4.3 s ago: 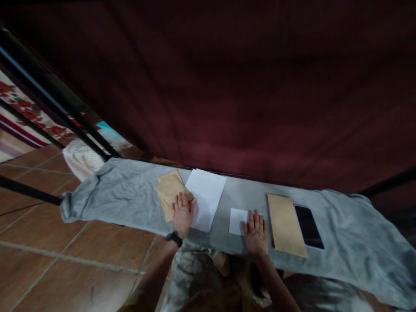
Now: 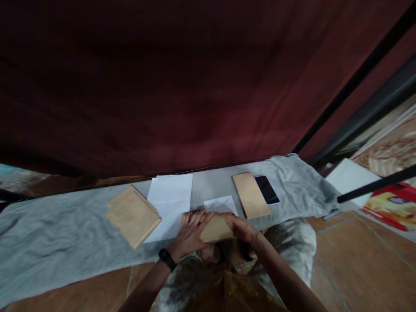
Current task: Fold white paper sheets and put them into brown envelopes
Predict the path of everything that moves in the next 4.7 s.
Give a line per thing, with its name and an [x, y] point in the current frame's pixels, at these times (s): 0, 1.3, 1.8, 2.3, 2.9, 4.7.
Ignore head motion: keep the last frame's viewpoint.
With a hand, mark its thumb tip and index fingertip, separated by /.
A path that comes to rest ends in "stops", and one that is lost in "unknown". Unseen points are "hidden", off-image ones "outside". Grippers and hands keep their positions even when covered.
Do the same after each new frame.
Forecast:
brown envelope: [208, 227] [189, 222] [192, 222] [198, 219] [210, 216] [214, 198]
small folded white paper: [220, 207] [228, 196] [228, 210] [226, 210] [230, 205] hidden
left hand: [208, 243]/[213, 214] [187, 239]/[185, 212] [192, 239]/[190, 210] [198, 237]/[198, 207] [207, 231]/[210, 204] [211, 221]/[211, 212]
right hand: [222, 213]/[218, 221] [240, 200]/[238, 198] [240, 206]/[238, 207] [234, 208]/[232, 211] [231, 211]/[230, 211] [222, 215]/[225, 217]

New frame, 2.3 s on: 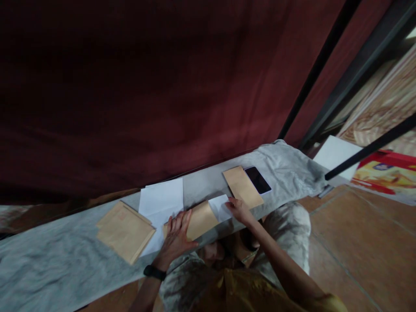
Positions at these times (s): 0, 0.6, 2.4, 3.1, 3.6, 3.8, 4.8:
brown envelope: [192, 223] [203, 218] [206, 199] stops
left hand: [195, 240]/[190, 211] [203, 233]/[201, 206] [206, 222]/[204, 213] [208, 214]/[209, 204] [215, 190]/[213, 180] [215, 193]/[213, 183] [217, 227]/[218, 210]
right hand: [226, 206]/[225, 208] [223, 209]/[223, 209] [216, 215]/[220, 216] [221, 217]/[215, 211] [220, 218]/[214, 211] [219, 219]/[213, 212] [205, 192]/[205, 182]

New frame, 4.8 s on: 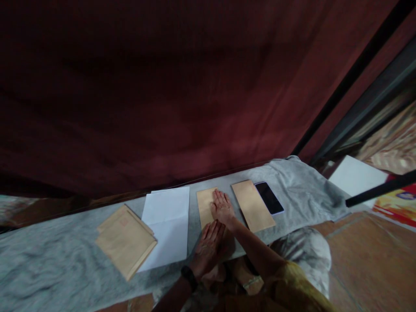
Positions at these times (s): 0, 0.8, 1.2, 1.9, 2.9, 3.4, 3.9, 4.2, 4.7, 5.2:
brown envelope: [211, 211] [211, 211] [212, 215] [212, 213] [213, 212] [221, 214] stops
left hand: [224, 246]/[225, 227] [213, 236]/[218, 228] [219, 207]/[219, 196] [215, 240]/[219, 227] [213, 230]/[209, 217] [220, 233]/[215, 221] [216, 235]/[214, 221] [226, 218]/[227, 206] [229, 204]/[229, 196] [230, 217]/[230, 205]
right hand: [213, 204]/[213, 193] [221, 238]/[219, 223] [222, 244]/[219, 228] [229, 237]/[221, 229] [225, 240]/[224, 225] [224, 237]/[217, 248] [228, 251]/[225, 233] stops

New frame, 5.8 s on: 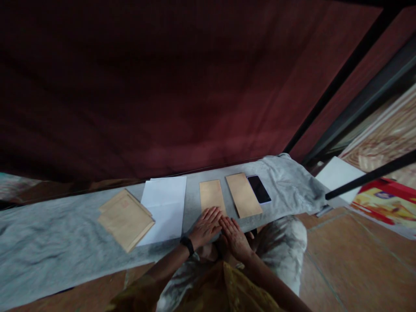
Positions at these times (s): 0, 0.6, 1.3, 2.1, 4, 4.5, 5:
left hand: [221, 229]/[223, 214] [218, 244]/[217, 230] [218, 244]/[218, 229] [215, 232]/[217, 219] [222, 219]/[224, 206] [216, 223]/[221, 209] [221, 200]/[222, 189]
right hand: [224, 235]/[219, 222] [211, 216]/[210, 204] [214, 213]/[215, 201] [222, 236]/[220, 221] unknown

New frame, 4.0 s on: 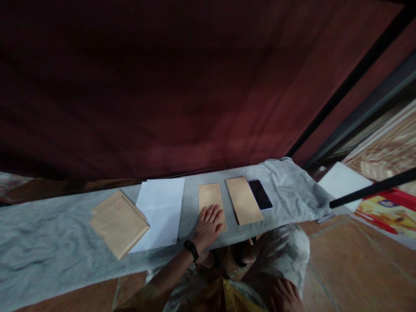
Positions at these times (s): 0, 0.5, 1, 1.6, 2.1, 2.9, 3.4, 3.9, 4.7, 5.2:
left hand: [221, 225]/[223, 212] [214, 229]/[219, 215] [220, 205]/[221, 193] [209, 230]/[211, 215] [209, 238]/[213, 230] [211, 229]/[215, 222] [221, 203]/[220, 190] [220, 216]/[224, 205] [206, 241]/[215, 230] [208, 233]/[213, 231]

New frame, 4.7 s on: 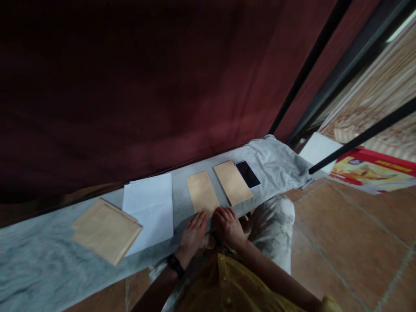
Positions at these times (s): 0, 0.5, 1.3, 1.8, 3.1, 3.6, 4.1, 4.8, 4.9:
brown envelope: [203, 195] [203, 192] [233, 182] hidden [232, 183] stops
creased white paper sheet: [149, 211] [149, 211] [149, 211] [149, 211] [152, 206] [187, 212] [195, 202] [196, 197] [197, 197]
left hand: [202, 228]/[209, 216] [202, 220]/[207, 217] [198, 233]/[204, 225] [195, 234]/[202, 226] [157, 225]/[161, 226] [211, 222]/[214, 217] [199, 236]/[198, 218] [200, 229]/[206, 215] [201, 228]/[206, 216]
right hand: [220, 224]/[214, 212] [222, 220]/[219, 216] [238, 196]/[239, 201] unknown

